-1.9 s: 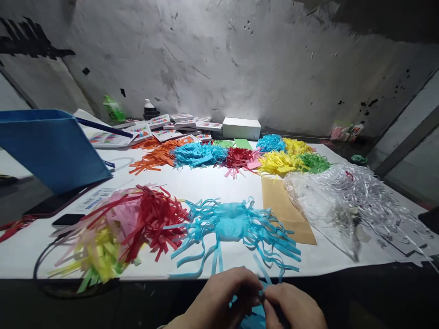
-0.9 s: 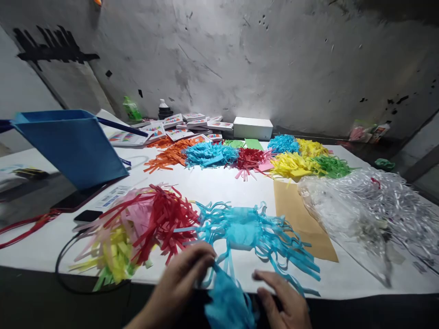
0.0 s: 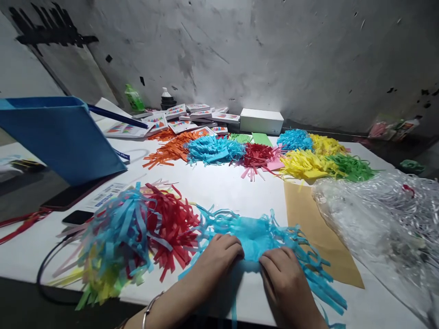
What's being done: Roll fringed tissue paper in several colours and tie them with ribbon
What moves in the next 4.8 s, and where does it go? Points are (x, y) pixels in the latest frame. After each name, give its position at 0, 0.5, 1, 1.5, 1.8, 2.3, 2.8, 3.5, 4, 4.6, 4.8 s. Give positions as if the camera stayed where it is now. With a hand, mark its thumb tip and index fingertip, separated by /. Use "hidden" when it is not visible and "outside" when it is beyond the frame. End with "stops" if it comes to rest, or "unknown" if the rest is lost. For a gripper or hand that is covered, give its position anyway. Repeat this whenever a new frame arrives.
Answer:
blue fringed tissue sheet: (252, 240) (252, 250) (254, 262) (250, 266) (245, 264) (252, 269) (251, 272) stops
left hand: (238, 254)/(242, 260) (239, 270)/(242, 272) (244, 272)/(247, 280) (234, 245)/(232, 251) (233, 246)/(231, 249) (240, 262)/(248, 262) (235, 264)/(233, 272) (241, 262)/(244, 262) (239, 272)/(239, 278) (243, 269)/(244, 271) (245, 268)/(244, 270)
right hand: (265, 262)/(258, 265) (261, 272)/(256, 272) (271, 283)/(256, 276) (270, 249)/(266, 254) (259, 264)/(250, 260) (263, 267)/(254, 265) (271, 267)/(266, 275) (253, 266)/(249, 268) (271, 278)/(263, 280) (258, 273)/(256, 283) (254, 272)/(253, 279)

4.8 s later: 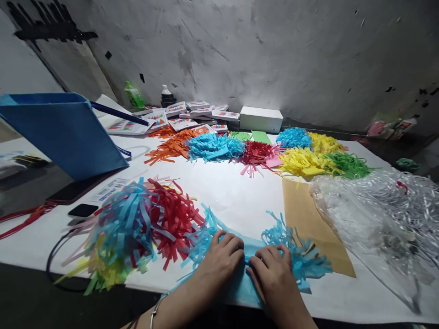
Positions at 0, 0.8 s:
right hand: (252, 261)/(251, 268) (263, 257)/(259, 262)

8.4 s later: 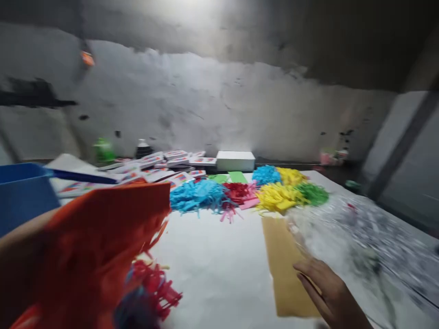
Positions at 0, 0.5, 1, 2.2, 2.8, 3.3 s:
right hand: (303, 277)/(294, 270) (369, 266)/(372, 261) (379, 271)/(373, 266) outside outside outside

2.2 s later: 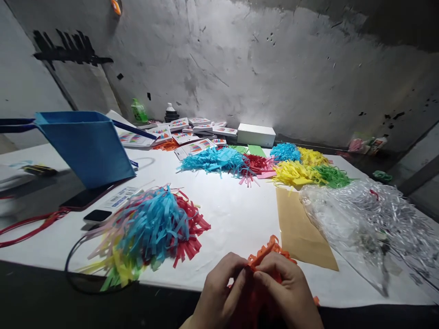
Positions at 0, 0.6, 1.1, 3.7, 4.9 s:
stack of orange fringed tissue: (261, 279) (256, 277) (256, 283) (179, 164) (179, 164)
orange fringed tissue sheet: hidden hidden hidden (268, 257) (288, 274)
left hand: (245, 271)/(252, 273) (247, 272)/(254, 271) (242, 269)/(252, 264) (265, 240)/(269, 250) (290, 254)/(301, 279)
right hand: (255, 271)/(256, 282) (265, 273)/(256, 265) (259, 272)/(261, 285) (284, 256)/(277, 239) (306, 281)/(299, 248)

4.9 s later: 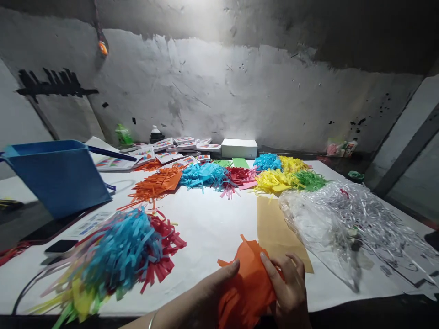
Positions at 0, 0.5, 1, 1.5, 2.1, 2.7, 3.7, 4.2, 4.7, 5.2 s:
orange fringed tissue sheet: (248, 281) (281, 257) (232, 276) (233, 278) (232, 278) (232, 279) (226, 283) (220, 286) (224, 285) (226, 286)
left hand: (246, 260)/(262, 285) (242, 277)/(246, 270) (218, 302)/(224, 300) (221, 297)/(227, 292) (213, 295)/(223, 297) (217, 257)/(216, 265) (214, 280)/(213, 288) (212, 275)/(211, 275) (220, 284)/(217, 292) (217, 279)/(218, 283)
right hand: (268, 287)/(263, 253) (312, 271)/(298, 246) (241, 301)/(236, 291) (247, 289)/(241, 281) (251, 290)/(239, 286) (249, 254)/(246, 253) (240, 286)/(235, 289) (230, 278)/(226, 281) (236, 284)/(230, 290) (237, 281)/(231, 280)

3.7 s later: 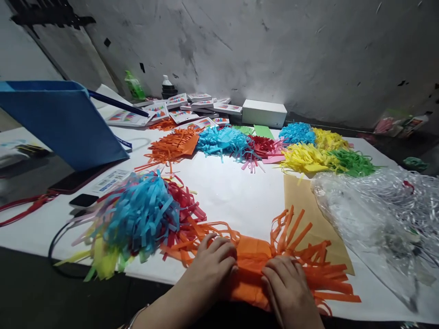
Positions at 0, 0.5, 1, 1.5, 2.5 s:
left hand: (237, 261)/(236, 267) (234, 252)/(232, 251) (245, 266)/(241, 273) (239, 257)/(240, 262) (242, 258)/(240, 263)
right hand: (270, 277)/(261, 274) (259, 267)/(251, 265) (265, 275)/(256, 275) (267, 273)/(257, 265) (273, 267)/(268, 273)

